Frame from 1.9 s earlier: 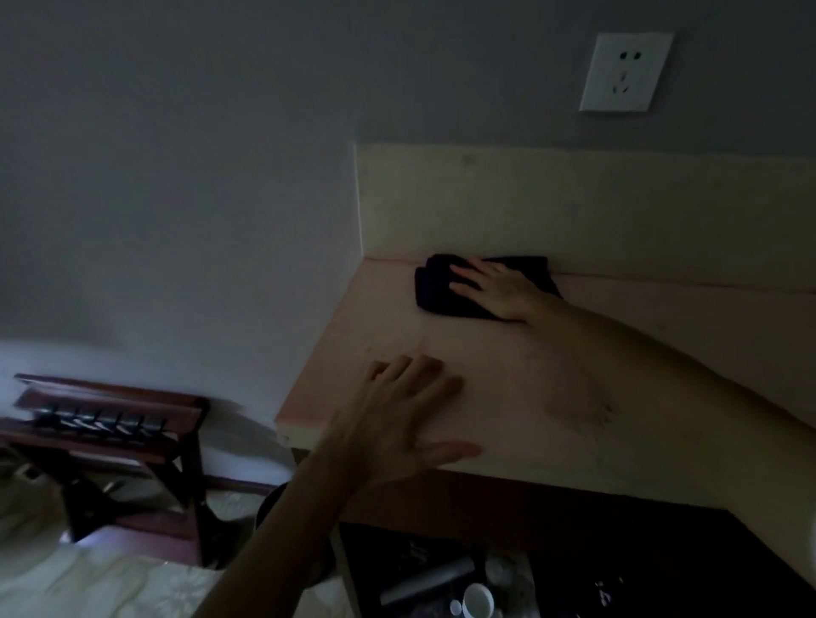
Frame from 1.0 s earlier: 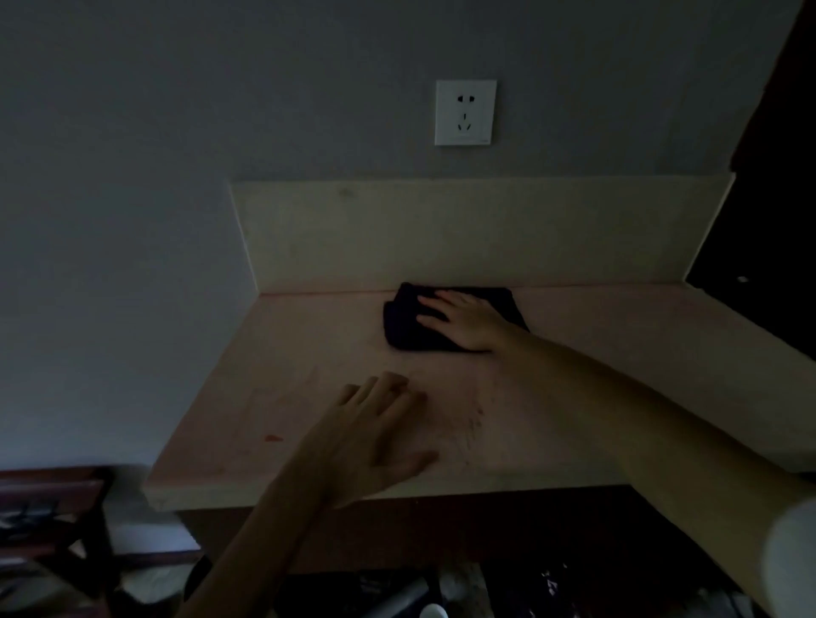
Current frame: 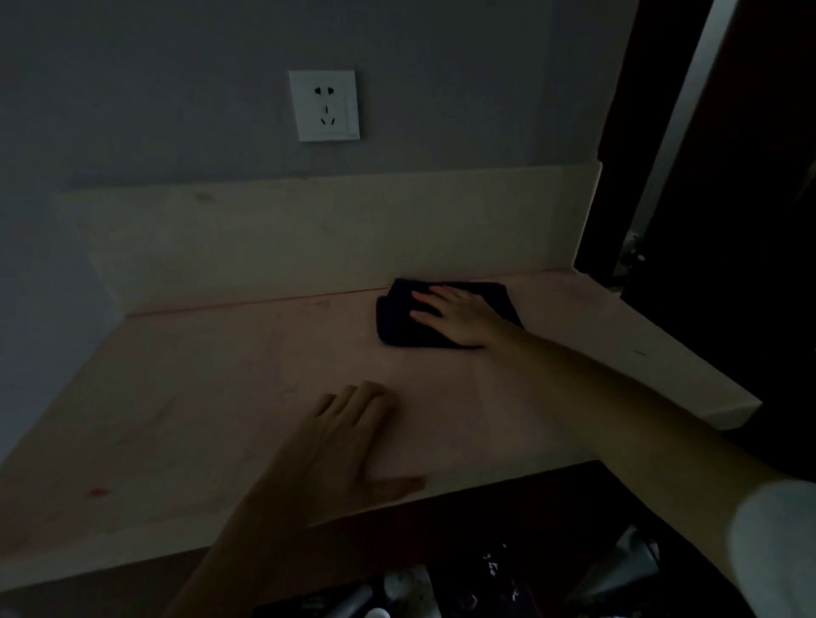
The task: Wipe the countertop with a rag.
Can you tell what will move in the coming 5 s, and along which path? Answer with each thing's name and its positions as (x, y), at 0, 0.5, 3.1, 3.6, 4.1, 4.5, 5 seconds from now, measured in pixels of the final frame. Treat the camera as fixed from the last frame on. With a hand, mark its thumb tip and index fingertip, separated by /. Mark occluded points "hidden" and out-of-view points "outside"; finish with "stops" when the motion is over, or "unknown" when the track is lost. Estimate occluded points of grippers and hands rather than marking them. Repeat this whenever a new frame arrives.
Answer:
dark navy rag: (444, 313) (537, 382) (157, 335) (399, 303) (581, 303) (452, 326) (134, 356)
right hand: (413, 314)/(416, 295) (513, 391)/(497, 351) (126, 358)/(112, 333) (387, 318)/(367, 299) (574, 310)/(548, 288) (425, 340)/(411, 309) (87, 388)/(75, 358)

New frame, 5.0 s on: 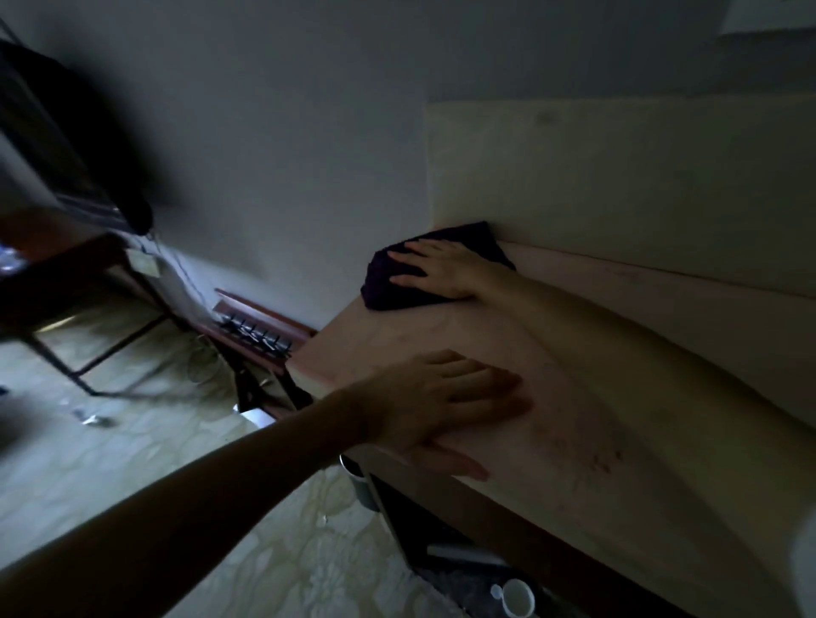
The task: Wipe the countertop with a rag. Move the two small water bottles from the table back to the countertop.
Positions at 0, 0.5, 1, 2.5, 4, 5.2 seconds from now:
dark navy rag: (431, 266) (618, 322) outside (529, 406) outside hidden
left hand: (484, 462)/(521, 390) (499, 465)/(528, 394) (514, 473)/(530, 398) (447, 350)/(441, 337) outside outside
right hand: (396, 281)/(395, 252) (573, 332)/(562, 288) outside (487, 410)/(493, 351) outside outside

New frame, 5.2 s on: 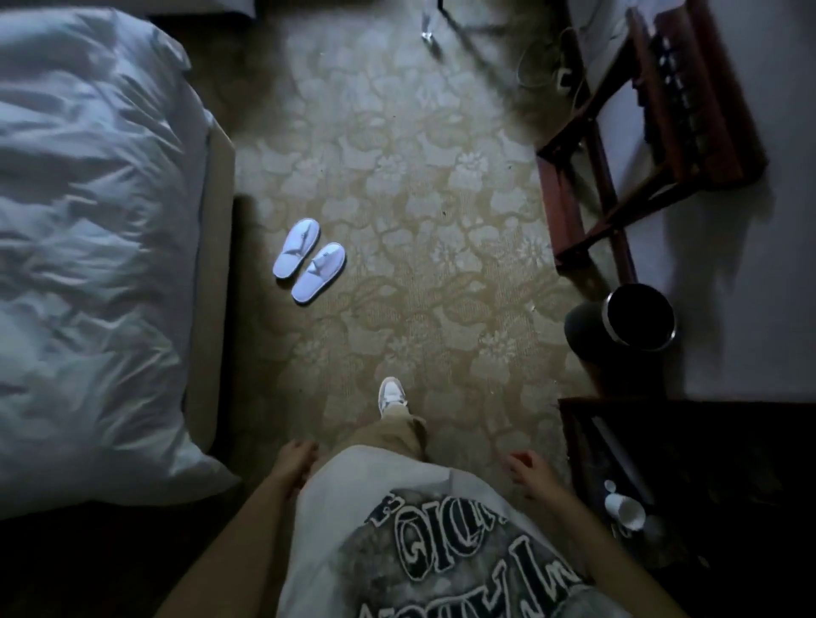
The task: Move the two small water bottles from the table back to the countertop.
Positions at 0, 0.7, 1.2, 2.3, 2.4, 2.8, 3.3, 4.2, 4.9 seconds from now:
left hand: (314, 446)/(318, 455) (293, 217)/(299, 230) (289, 42)/(294, 47) outside outside outside outside outside outside
right hand: (507, 463)/(508, 463) (439, 145)/(439, 159) (437, 32)/(437, 43) outside outside outside outside outside outside

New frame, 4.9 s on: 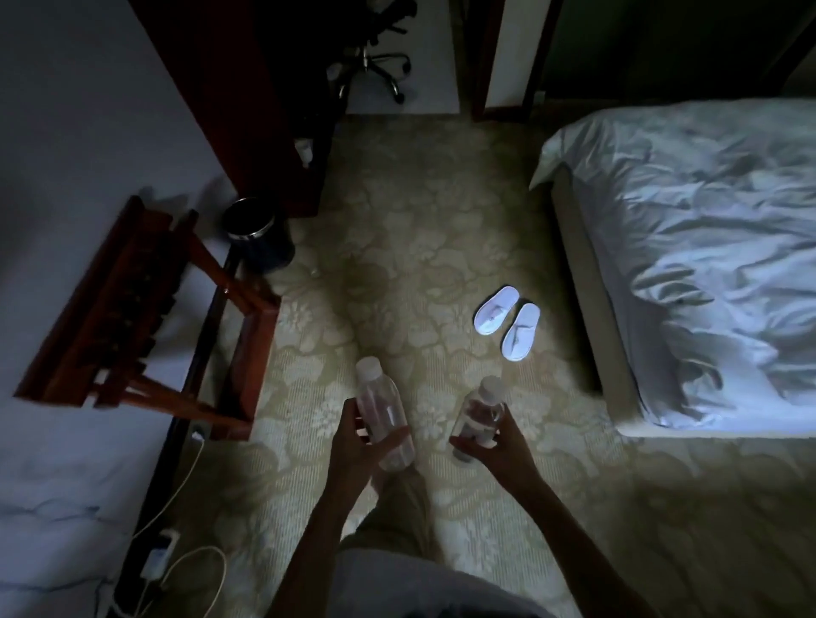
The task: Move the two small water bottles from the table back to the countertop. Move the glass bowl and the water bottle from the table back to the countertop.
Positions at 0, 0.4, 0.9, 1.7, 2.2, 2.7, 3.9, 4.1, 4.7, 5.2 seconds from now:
small clear bottle with white cap: (384, 415) (384, 186) (405, 67) outside outside outside outside outside hidden hidden
small white-capped bottle with white label: (478, 419) (464, 193) (454, 54) outside outside outside outside outside hidden hidden
left hand: (414, 429)/(376, 406) (405, 194)/(381, 192) (422, 71)/(401, 77) outside outside outside outside outside (406, 18)/(407, 20) (429, 69)/(430, 73)
right hand: (453, 437)/(472, 416) (441, 209)/(461, 197) (440, 66)/(454, 60) outside outside outside outside outside (352, 18)/(349, 16) (344, 64)/(344, 64)

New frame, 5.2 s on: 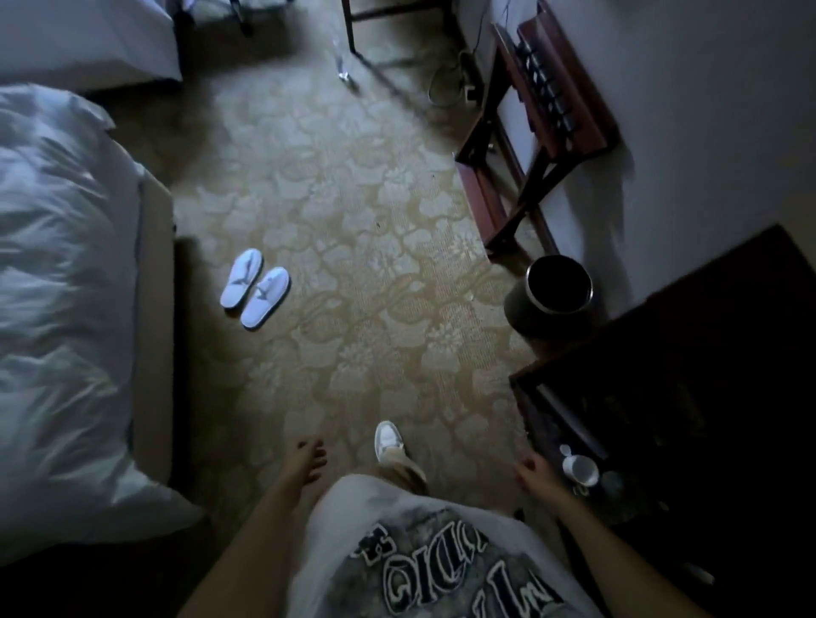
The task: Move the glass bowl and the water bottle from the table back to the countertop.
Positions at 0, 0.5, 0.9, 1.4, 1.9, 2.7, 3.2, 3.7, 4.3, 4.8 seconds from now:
left hand: (322, 441)/(324, 452) (279, 268)/(283, 281) (245, 213)/(251, 226) (188, 13)/(191, 23) outside outside outside outside outside outside
right hand: (513, 467)/(515, 473) (439, 267)/(438, 273) (342, 98)/(346, 109) (330, 52)/(327, 51) outside outside outside outside outside outside

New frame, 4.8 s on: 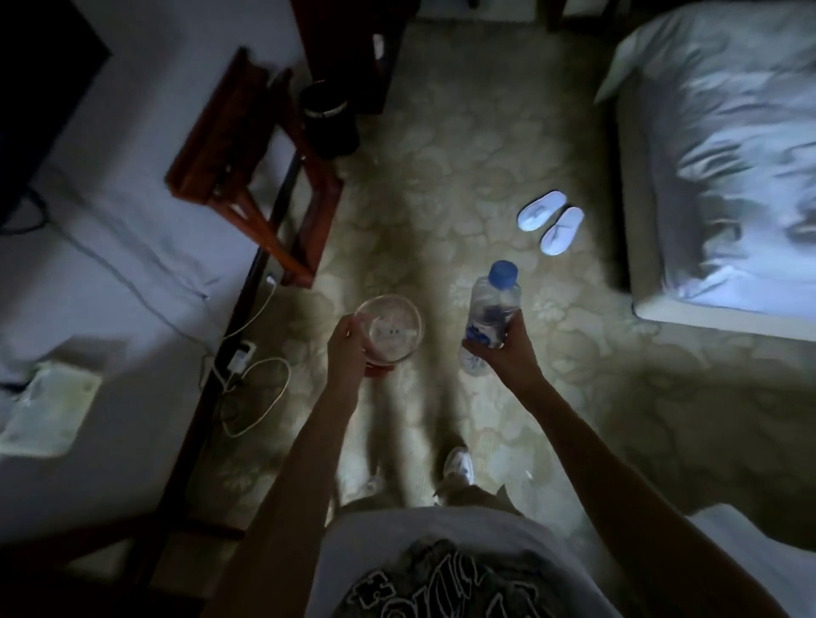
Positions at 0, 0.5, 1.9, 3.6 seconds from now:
glass bowl: (386, 330) (463, 159) outside outside
tall water bottle with blue cap: (488, 316) (534, 159) outside outside
left hand: (363, 323)/(378, 328) (445, 146)/(456, 148) outside outside
right hand: (466, 347)/(491, 315) (511, 182)/(537, 164) outside outside

